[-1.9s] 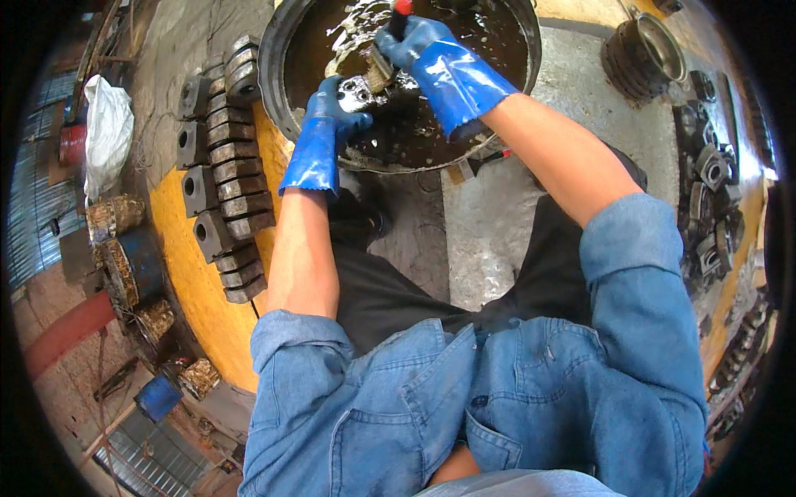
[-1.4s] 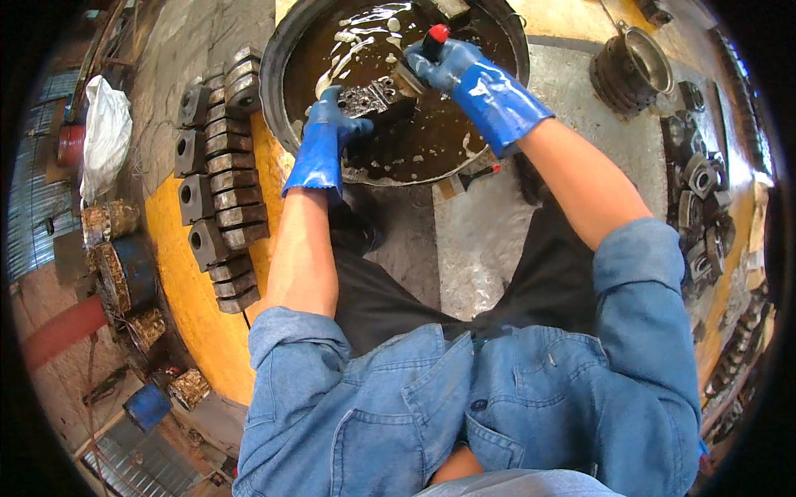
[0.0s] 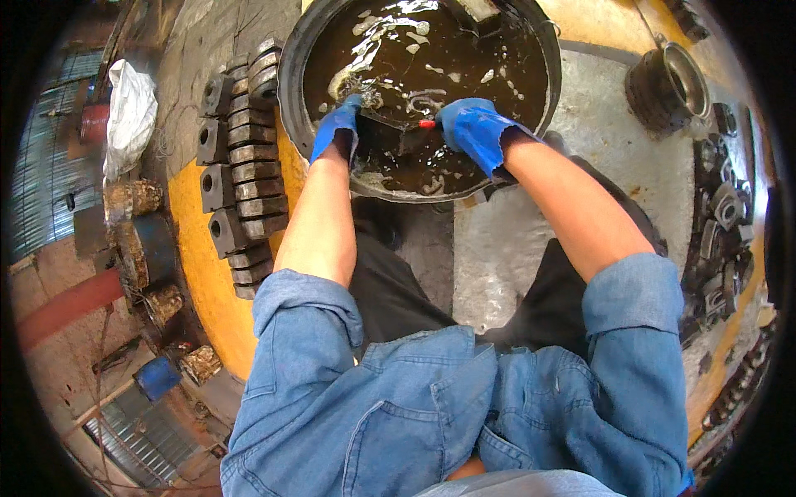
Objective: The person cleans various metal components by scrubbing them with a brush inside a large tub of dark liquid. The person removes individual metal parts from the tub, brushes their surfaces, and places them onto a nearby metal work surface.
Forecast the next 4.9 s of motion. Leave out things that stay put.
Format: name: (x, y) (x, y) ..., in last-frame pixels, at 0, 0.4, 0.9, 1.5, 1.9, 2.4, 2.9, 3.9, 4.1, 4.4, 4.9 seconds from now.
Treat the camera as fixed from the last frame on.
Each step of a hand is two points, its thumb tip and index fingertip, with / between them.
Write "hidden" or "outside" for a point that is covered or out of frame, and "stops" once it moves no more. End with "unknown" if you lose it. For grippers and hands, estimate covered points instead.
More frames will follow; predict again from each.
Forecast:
wire brush with red-tipped handle: (425, 124) (453, 94) (436, 98) (498, 62) (509, 45) stops
curved metal block with bore: (392, 132) (393, 134) (400, 129) (402, 136) (388, 113) (380, 85) (415, 119) (416, 94) (423, 91) (405, 94) (364, 77)
left hand: (354, 96)/(352, 114) (351, 95)/(357, 116) (362, 105)/(371, 110) (354, 104)/(378, 106) (359, 94)/(385, 98) (362, 87)/(391, 93) (357, 74)/(399, 73) (403, 84)/(409, 85) (415, 88)/(413, 83) (399, 88)/(401, 89) (321, 66)/(347, 64)
right hand: (459, 140)/(452, 131) (472, 120)/(470, 115) (440, 114)/(447, 108) (478, 73)/(480, 85) (392, 119)/(401, 97) (390, 99)/(400, 107) (398, 67)/(397, 70) (421, 95)/(411, 102) (428, 93)/(419, 100) (406, 88)/(398, 99) (368, 91)/(377, 93)

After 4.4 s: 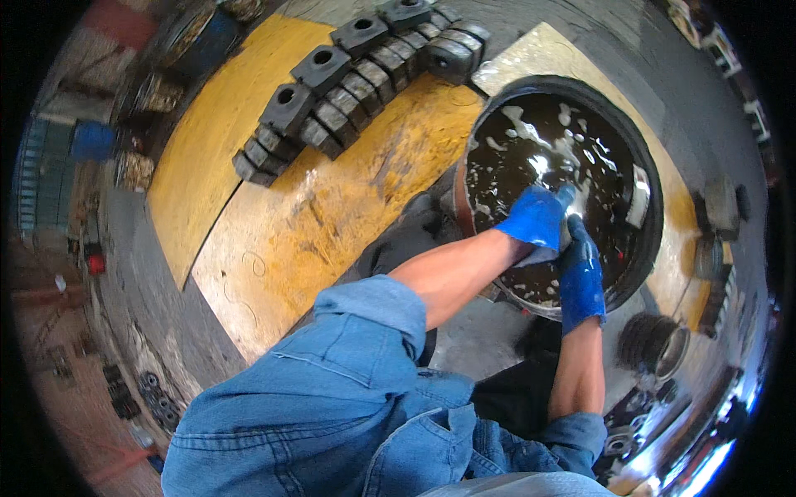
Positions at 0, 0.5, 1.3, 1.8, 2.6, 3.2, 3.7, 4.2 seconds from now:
curved metal block with bore: (570, 217) (584, 197) (575, 200) (563, 202) (571, 208) (570, 220) (569, 228) (569, 239)
left hand: (575, 214)/(568, 209) (582, 162)/(577, 169) (573, 165)/(567, 167) (570, 160)/(565, 176) (570, 126)/(569, 153) (578, 140)/(573, 164) (590, 187)/(576, 205) (589, 203)/(574, 219)
right hand: (577, 218)/(559, 211) (589, 218)/(574, 210) (575, 211)/(558, 207) (566, 206)/(550, 200) (553, 230)/(563, 224) (555, 240)/(550, 236) (551, 225)/(537, 230) (552, 230)/(531, 229)

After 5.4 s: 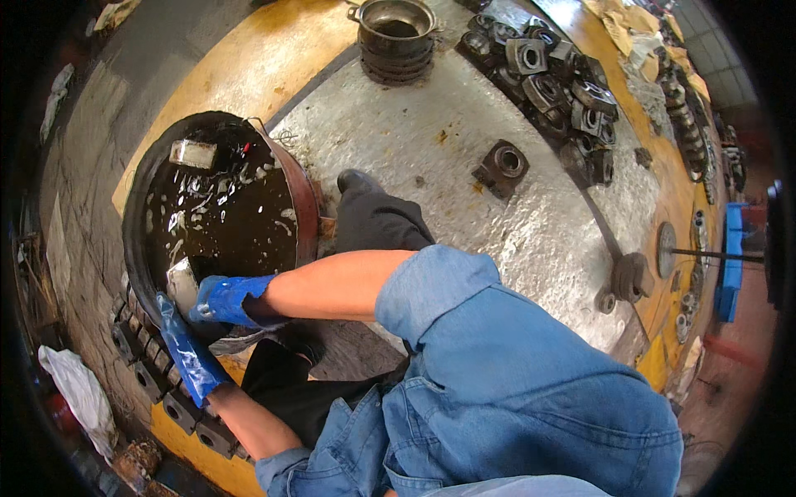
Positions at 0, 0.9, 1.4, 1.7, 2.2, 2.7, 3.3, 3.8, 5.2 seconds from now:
wire brush with red-tipped handle: (245, 150) (245, 150) (245, 150) (245, 150) (245, 150) (245, 150) (245, 150) hidden (168, 207)
curved metal block with bore: (193, 291) (368, 41) (523, 56) stops
left hand: (166, 334)/(184, 322) (354, 25)/(363, 16) (193, 188)/(175, 155) (160, 291)/(163, 270) (158, 303)/(155, 282) (167, 282)/(176, 267) (257, 216)/(234, 205) (265, 189)/(258, 187) (191, 194)/(194, 189)
right hand: (198, 327)/(209, 329) (421, 47)/(424, 47) (276, 97)/(305, 49) (210, 211)/(204, 176) (232, 219)/(226, 195) (239, 268)/(234, 244) (220, 213)/(227, 197) (229, 185)/(231, 173) (212, 212)/(202, 181)

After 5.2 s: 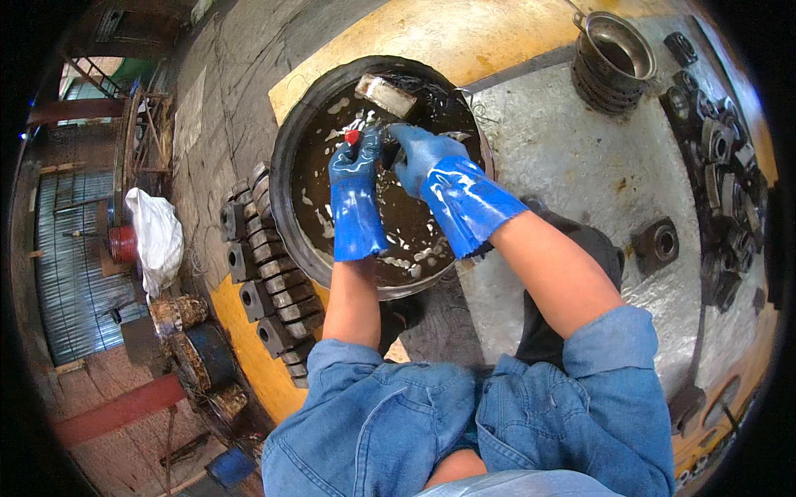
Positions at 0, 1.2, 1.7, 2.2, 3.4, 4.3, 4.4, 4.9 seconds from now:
wire brush with red-tipped handle: (353, 142) (432, 113) (445, 74) (427, 102) (378, 221) (345, 230) (340, 236) (358, 241)
curved metal block with bore: (387, 96) (395, 93) (390, 147) (381, 234) (347, 236) (351, 239) (351, 245) (361, 245)
left hand: (383, 139)/(386, 133) (383, 95)/(397, 105) (377, 143)/(390, 147) (381, 227)/(369, 215) (350, 224)/(352, 210) (333, 232)/(337, 231) (332, 240)/(335, 237) (341, 238)/(345, 238)
right hand: (398, 165)/(396, 129) (409, 128)/(409, 116) (412, 90)/(420, 82) (402, 102)/(413, 111) (378, 208)/(379, 206) (357, 224)/(347, 223) (357, 233)/(350, 235) (375, 237)/(367, 234)

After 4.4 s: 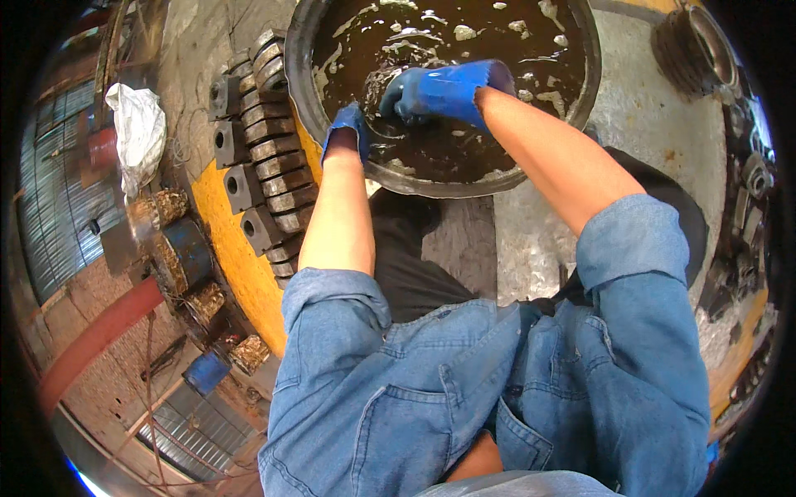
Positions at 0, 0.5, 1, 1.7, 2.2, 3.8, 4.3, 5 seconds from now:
wire brush with red-tipped handle: (388, 102) (408, 114) (410, 108) (432, 76) (410, 92) (352, 97) (441, 116) (402, 101)
curved metal block with bore: (386, 121) (398, 123) (406, 115) (434, 85) hidden hidden hidden hidden
left hand: (362, 111)/(363, 109) (371, 112)/(374, 113) (385, 117)/(386, 116) (411, 88)/(414, 89) (368, 107)/(375, 106) (374, 109)/(379, 110) (374, 100)/(377, 98) (374, 97)/(380, 100)
right hand: (406, 104)/(394, 106) (426, 114)/(414, 109) (427, 117)/(411, 117) (420, 80)/(421, 74) (390, 111)/(388, 99) (359, 107)/(381, 98) (436, 114)/(430, 111) (408, 106)/(409, 94)

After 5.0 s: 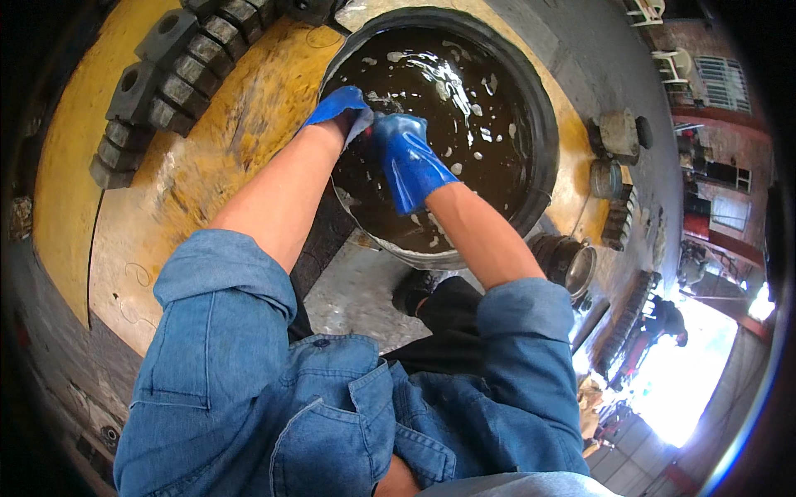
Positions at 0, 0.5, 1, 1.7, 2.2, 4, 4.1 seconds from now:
wire brush with red-tipped handle: (371, 130) (429, 151) (421, 123) (399, 133) (383, 141) (407, 105) (409, 103)
left hand: (360, 106)/(356, 111) (351, 88)/(362, 86) (373, 105)/(375, 108) (365, 102)/(362, 105) (357, 80)/(371, 80) (378, 88)/(382, 93) (374, 86)/(380, 89)
right hand: (373, 139)/(379, 131) (421, 131)/(407, 129) (401, 113)/(388, 119) (363, 128)/(371, 121) (376, 152)/(380, 148) (393, 121)/(405, 121) (392, 120)/(401, 121)

